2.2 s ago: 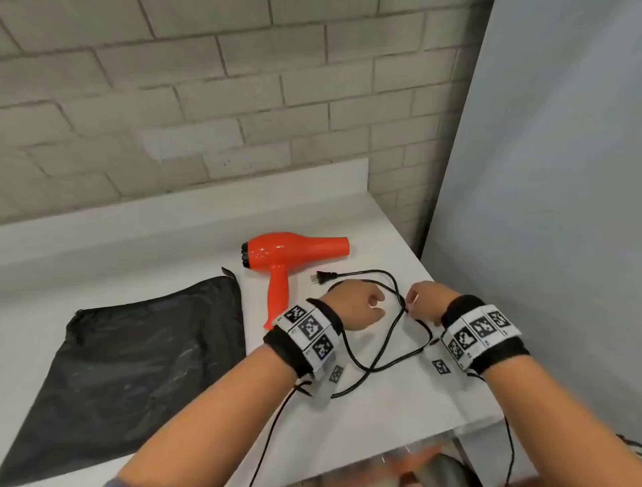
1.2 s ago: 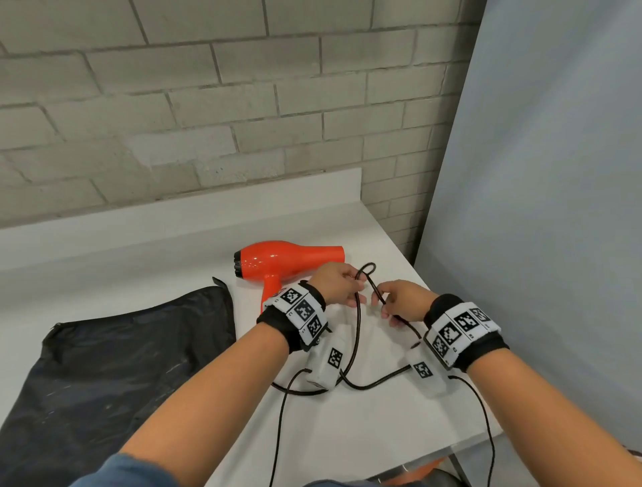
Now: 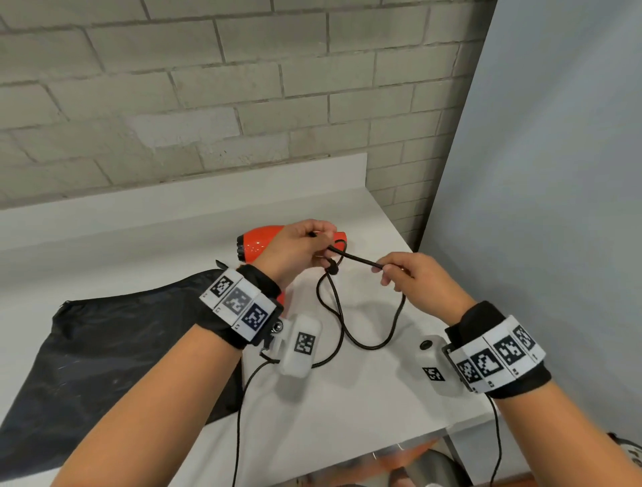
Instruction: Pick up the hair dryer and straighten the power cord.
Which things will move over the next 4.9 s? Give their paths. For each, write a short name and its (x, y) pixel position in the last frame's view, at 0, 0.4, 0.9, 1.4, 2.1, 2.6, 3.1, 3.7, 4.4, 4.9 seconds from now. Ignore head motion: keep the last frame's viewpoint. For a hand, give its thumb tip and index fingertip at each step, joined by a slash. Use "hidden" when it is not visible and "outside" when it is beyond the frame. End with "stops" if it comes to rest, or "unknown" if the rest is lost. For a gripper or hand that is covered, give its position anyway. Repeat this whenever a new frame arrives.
orange hair dryer: (261, 242) (261, 242) (261, 242) (261, 242) (261, 242) (261, 242) (261, 242) (261, 242) (258, 245) (247, 245)
black power cord: (343, 319) (329, 307) (323, 300) (336, 303) (353, 261) (340, 282) (369, 297) (367, 323) (372, 287) (372, 287)
left hand: (332, 234)/(337, 233) (289, 207)/(302, 202) (296, 199)/(303, 194) (299, 213)/(307, 206) (286, 177)/(287, 167) (311, 210)/(294, 166) (340, 308)/(345, 298) (305, 299)/(309, 279) (297, 289)/(279, 296) (307, 263)/(299, 286)
right hand: (385, 264)/(371, 272) (362, 263)/(339, 251) (331, 291)/(311, 277) (323, 263)/(318, 266) (408, 331)/(416, 331) (342, 291)/(337, 303) (374, 274)/(358, 270) (369, 315)/(366, 303) (303, 312)/(304, 306) (301, 285)/(310, 273)

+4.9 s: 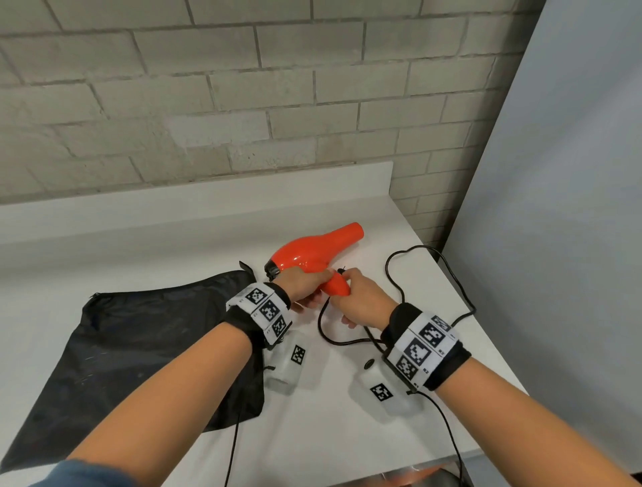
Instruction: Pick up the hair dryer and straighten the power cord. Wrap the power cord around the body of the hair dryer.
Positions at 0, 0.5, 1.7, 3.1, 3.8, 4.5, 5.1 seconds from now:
orange hair dryer: (311, 254) (324, 273) (319, 311) (330, 306) (326, 309) (326, 305) (332, 302)
black power cord: (401, 294) (396, 294) (349, 222) (349, 208) (348, 202) (352, 218) (340, 191)
left hand: (334, 269)/(325, 292) (316, 306)/(323, 251) (334, 224)/(334, 212) (330, 159)/(361, 163) (340, 163)/(364, 190) (340, 162)/(351, 205) (321, 163)/(356, 176)
right hand: (328, 292)/(336, 280) (347, 252)/(345, 239) (348, 222)/(350, 227) (352, 254)/(345, 203) (339, 206)/(346, 194) (346, 168)/(352, 188) (355, 236)/(347, 194)

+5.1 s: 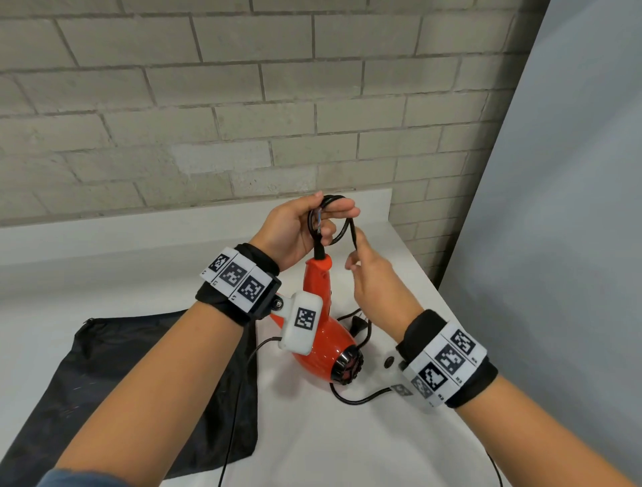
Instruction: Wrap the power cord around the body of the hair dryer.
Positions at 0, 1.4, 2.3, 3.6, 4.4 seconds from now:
black power cord: (338, 221) (335, 221) (341, 233) (329, 228) (337, 235)
left hand: (320, 193)/(353, 208) (330, 186)/(359, 202) (329, 195)/(349, 231) (329, 204)/(345, 203) (329, 197)/(342, 238)
right hand: (353, 266)/(346, 223) (345, 240)/(327, 227) (355, 203)/(351, 227) (377, 280)/(348, 262) (357, 211)/(339, 216)

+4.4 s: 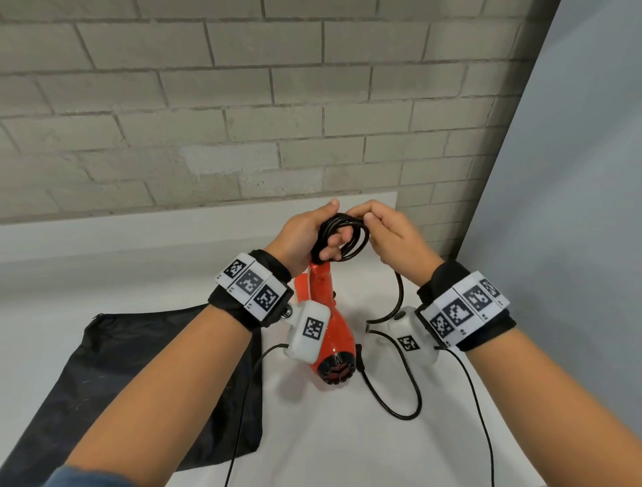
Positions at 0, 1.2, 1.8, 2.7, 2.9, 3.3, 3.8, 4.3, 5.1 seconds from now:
orange hair dryer: (333, 331) (336, 330) (344, 338) (346, 336) (345, 333) (347, 335) (345, 333) (336, 336) (338, 328)
black power cord: (344, 236) (358, 241) (364, 245) (371, 249) (366, 243) (375, 249) (370, 256) (353, 249) (356, 244)
left hand: (337, 198)/(350, 239) (342, 218)/(354, 210) (353, 222)/(363, 213) (365, 226)/(375, 216) (358, 221)/(371, 210) (372, 230)/(385, 220) (374, 236)/(390, 221) (341, 218)/(354, 211) (343, 214)/(357, 208)
right hand: (364, 213)/(346, 218) (402, 267)/(390, 270) (384, 369)/(388, 361) (390, 258)/(399, 288) (387, 249)/(390, 270) (382, 243)/(395, 262) (373, 250)/(359, 246) (411, 280)/(410, 299) (359, 264)/(353, 266)

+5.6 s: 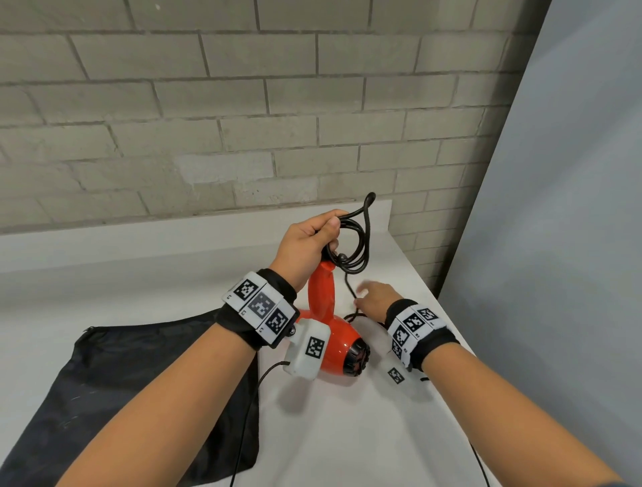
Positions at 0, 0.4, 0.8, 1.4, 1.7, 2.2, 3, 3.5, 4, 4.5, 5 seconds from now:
black power cord: (353, 244) (353, 247) (350, 248) (347, 249) (349, 245) (348, 244) (340, 242) (340, 252) (348, 250) (347, 245) (356, 239)
left hand: (336, 219)/(348, 208) (338, 221)/(346, 204) (337, 222)/(352, 215) (338, 223)/(343, 237) (338, 218)/(346, 237) (340, 220)/(346, 230) (329, 211)/(339, 222) (348, 218)/(339, 230) (348, 223)/(347, 232) (341, 214)/(359, 224) (343, 206)/(359, 225)
right hand: (357, 300)/(358, 291) (339, 263)/(328, 257) (363, 289)/(360, 281) (360, 269)/(354, 274) (362, 265)/(345, 262) (374, 223)/(355, 230) (354, 250)/(337, 250) (349, 242)/(334, 240) (371, 186)/(366, 194) (367, 206)/(357, 217) (359, 266)/(342, 254)

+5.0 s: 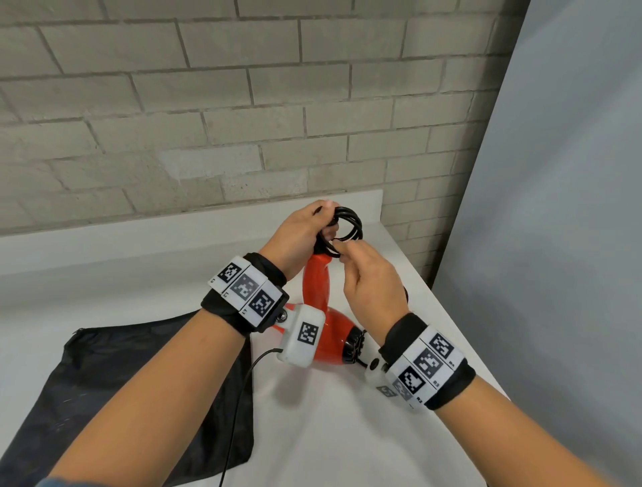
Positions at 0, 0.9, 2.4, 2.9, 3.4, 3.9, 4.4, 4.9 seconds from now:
black power cord: (343, 229) (338, 240) (343, 232) (341, 242) (334, 237) (338, 239) (345, 246) (341, 240)
left hand: (329, 196)/(345, 215) (340, 212)/(352, 210) (337, 206)/(346, 205) (326, 206)/(345, 212) (323, 200)/(342, 208) (330, 204)/(351, 211) (343, 207)/(364, 217) (325, 205)/(342, 218)
right hand: (347, 256)/(330, 245) (350, 222)/(338, 230) (398, 329)/(382, 318) (424, 251)/(412, 246) (361, 250)/(349, 254) (355, 249)/(340, 244) (353, 234)/(355, 212) (394, 271)/(390, 276)

